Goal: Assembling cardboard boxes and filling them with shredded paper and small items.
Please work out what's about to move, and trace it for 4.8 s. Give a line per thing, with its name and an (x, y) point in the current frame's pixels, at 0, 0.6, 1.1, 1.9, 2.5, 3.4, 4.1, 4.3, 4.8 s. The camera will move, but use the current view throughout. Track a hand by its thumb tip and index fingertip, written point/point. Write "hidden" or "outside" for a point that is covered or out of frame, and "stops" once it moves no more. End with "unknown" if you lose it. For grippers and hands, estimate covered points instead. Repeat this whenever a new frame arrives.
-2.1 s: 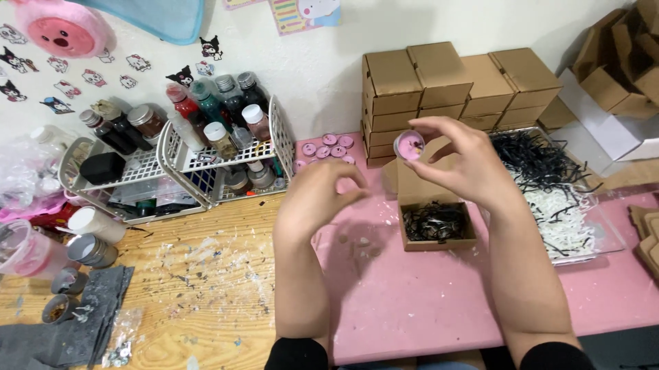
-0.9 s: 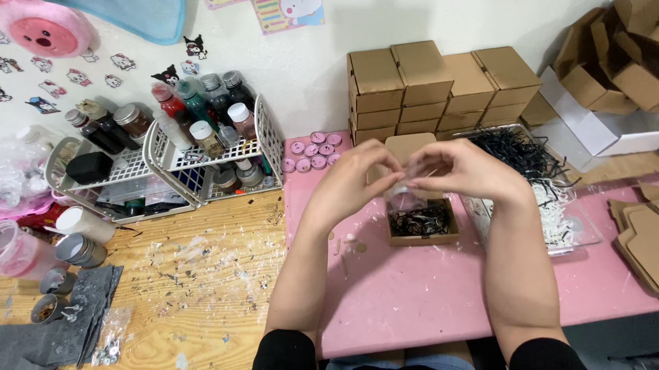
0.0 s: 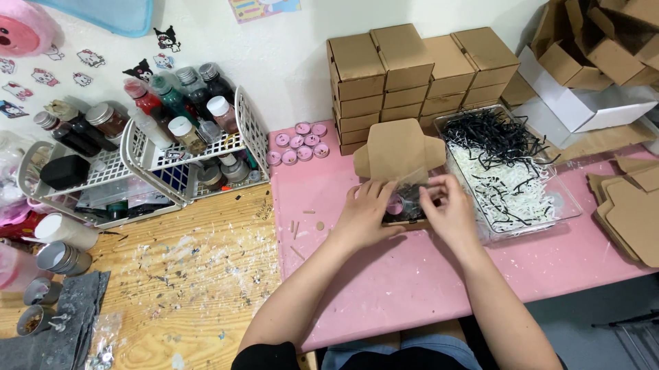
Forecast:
pink tealight candle: (394, 206) (398, 213) (395, 210) (391, 206) (385, 187) (397, 191) (392, 185) (396, 193) (394, 193)
small clear plastic bag: (409, 199) (413, 206) (415, 202) (405, 203) (400, 188) (413, 192) (410, 184) (414, 195) (412, 195)
small cardboard box with black shredded paper: (406, 206) (406, 206) (406, 206) (403, 205) (398, 187) (413, 190) (410, 184) (414, 194) (413, 194)
left hand: (402, 233)/(393, 180) (401, 231)/(401, 192) (405, 228)/(407, 196) (390, 216)/(354, 191) (393, 216)/(356, 149) (405, 222)/(375, 161) (398, 211)/(370, 157) (400, 220)/(374, 166) (399, 218)/(374, 166)
right hand: (423, 192)/(433, 182) (430, 196)/(438, 204) (427, 205)/(431, 192) (431, 198)/(436, 186) (434, 183)/(435, 170) (454, 173)/(442, 168) (472, 172)/(452, 161) (465, 176)/(458, 166) (461, 180)/(457, 169)

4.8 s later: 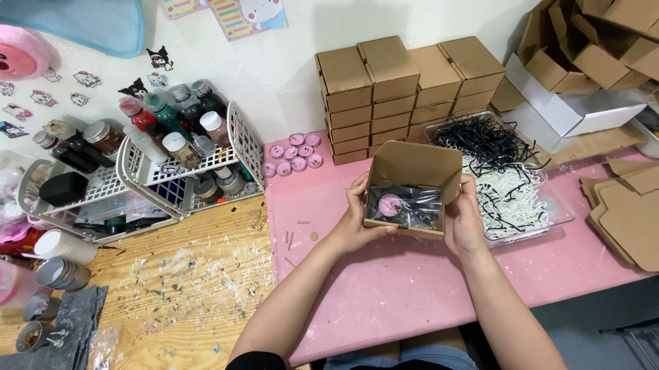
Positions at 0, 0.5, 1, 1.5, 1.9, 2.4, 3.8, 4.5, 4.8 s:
left hand: (395, 229)/(368, 178) (397, 231)/(366, 176) (399, 232)/(371, 177) (400, 235)/(370, 181) (399, 231)/(369, 182) (398, 222)/(374, 176) (387, 218)/(383, 171) (381, 215)/(383, 167) (393, 215)/(382, 171)
right hand: (455, 190)/(451, 179) (457, 186)/(450, 176) (454, 187)/(448, 172) (463, 192)/(451, 173) (464, 190)/(441, 186) (464, 186)/(443, 175) (430, 231)/(411, 196) (422, 211)/(396, 197) (422, 216)/(392, 197)

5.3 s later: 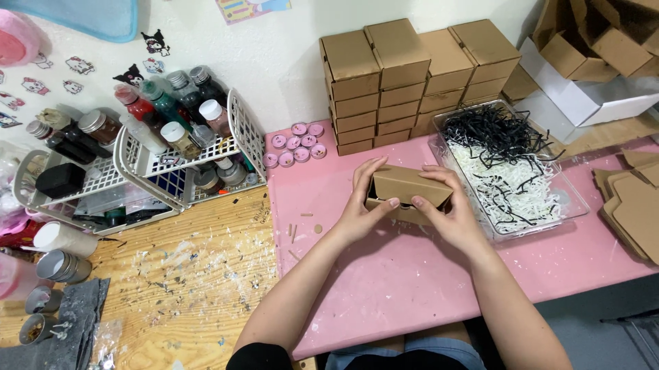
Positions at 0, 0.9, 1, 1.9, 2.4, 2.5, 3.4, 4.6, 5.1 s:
small cardboard box with black shredded paper: (409, 194) (401, 188) (396, 187) (439, 34) stops
flat die-cut cardboard box blank: (633, 208) (633, 208) (633, 208) (633, 208) (633, 208) (633, 208) outside (495, 119) (418, 145)
left hand: (397, 204)/(385, 159) (373, 195)/(377, 165) (366, 191)/(370, 160) (357, 106)/(325, 86) (363, 107)/(329, 88) (364, 109)/(328, 89) (512, 237)/(518, 220) (434, 180)/(444, 179) (361, 178)/(360, 167)
right hand: (414, 202)/(424, 173) (419, 207)/(419, 175) (415, 216)/(414, 181) (467, 41)/(482, 28) (474, 41)/(514, 35) (475, 45)/(524, 31) (598, 216)/(613, 218) (457, 243)/(457, 237) (440, 160)/(455, 132)

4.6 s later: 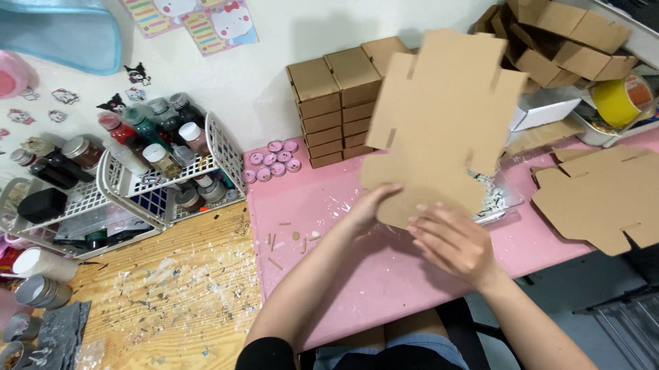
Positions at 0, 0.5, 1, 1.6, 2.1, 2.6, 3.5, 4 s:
flat die-cut cardboard box blank: (441, 128) (382, 156) (353, 190) (316, 136) (296, 131) (333, 134) (327, 143) (358, 156)
left hand: (399, 186)/(409, 186) (336, 190)/(335, 180) (281, 172)/(313, 165) (292, 175)/(288, 163) (287, 172)/(289, 164) (319, 187)/(321, 179) (300, 178)/(302, 170) (316, 179)/(320, 171)
right hand: (418, 237)/(416, 230) (400, 166)/(410, 142) (381, 185)/(384, 182) (368, 193)/(367, 172) (375, 184)/(368, 174) (379, 180)/(392, 156) (405, 172)/(388, 169) (405, 188)/(393, 181)

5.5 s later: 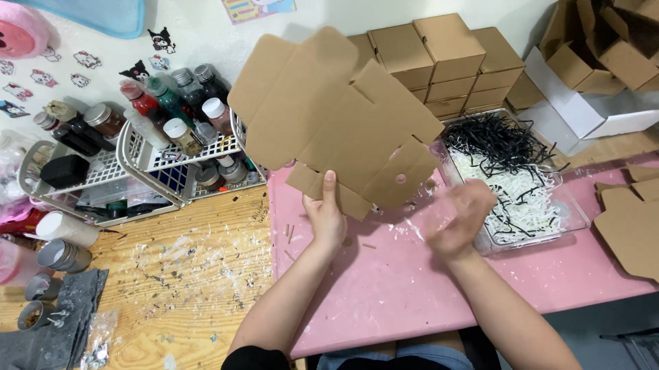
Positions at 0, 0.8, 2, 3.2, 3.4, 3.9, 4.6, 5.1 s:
flat die-cut cardboard box blank: (335, 123) (357, 122) (410, 148) (320, 123) (316, 120) (324, 122) (348, 136) (359, 145)
left hand: (329, 176)/(331, 166) (337, 173)/(336, 164) (361, 184)/(363, 173) (300, 166)/(299, 153) (294, 166)/(291, 150) (297, 167)/(295, 152) (313, 169)/(313, 156) (320, 172)/(313, 156)
right hand: (433, 201)/(444, 180) (402, 208)/(399, 193) (409, 205)/(412, 185) (423, 199)/(415, 188) (389, 226)/(382, 207) (384, 185)/(387, 174) (394, 224)/(406, 186) (430, 175)/(427, 160)

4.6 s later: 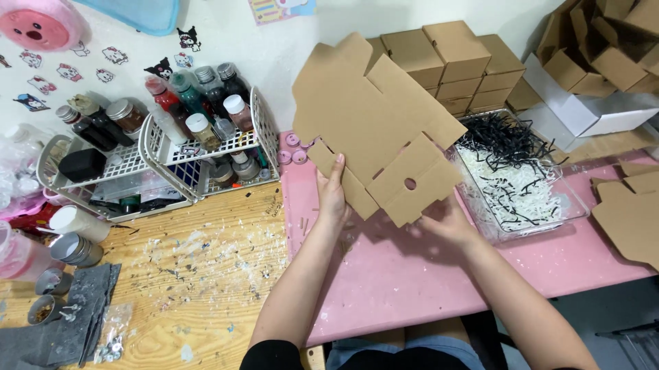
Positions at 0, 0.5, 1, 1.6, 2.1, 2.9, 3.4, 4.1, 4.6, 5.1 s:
flat die-cut cardboard box blank: (373, 125) (382, 135) (405, 141) (432, 191) (430, 198) (426, 205) (423, 221) (407, 199) (399, 206) (418, 175)
left hand: (340, 156)/(337, 145) (344, 160)/(335, 146) (356, 162)/(356, 165) (378, 181)/(379, 169) (382, 186)/(384, 174) (383, 189)/(385, 175) (384, 194)/(386, 182) (365, 180)/(366, 168) (350, 171)/(356, 159) (351, 232)/(370, 164)
right hand: (415, 211)/(426, 175) (451, 163)/(447, 150) (467, 178)/(453, 157) (525, 222)/(490, 165) (529, 217)/(484, 180) (502, 204)/(499, 171) (499, 172)/(477, 168) (490, 168)/(448, 169) (443, 196)/(431, 191) (456, 182)/(437, 179)

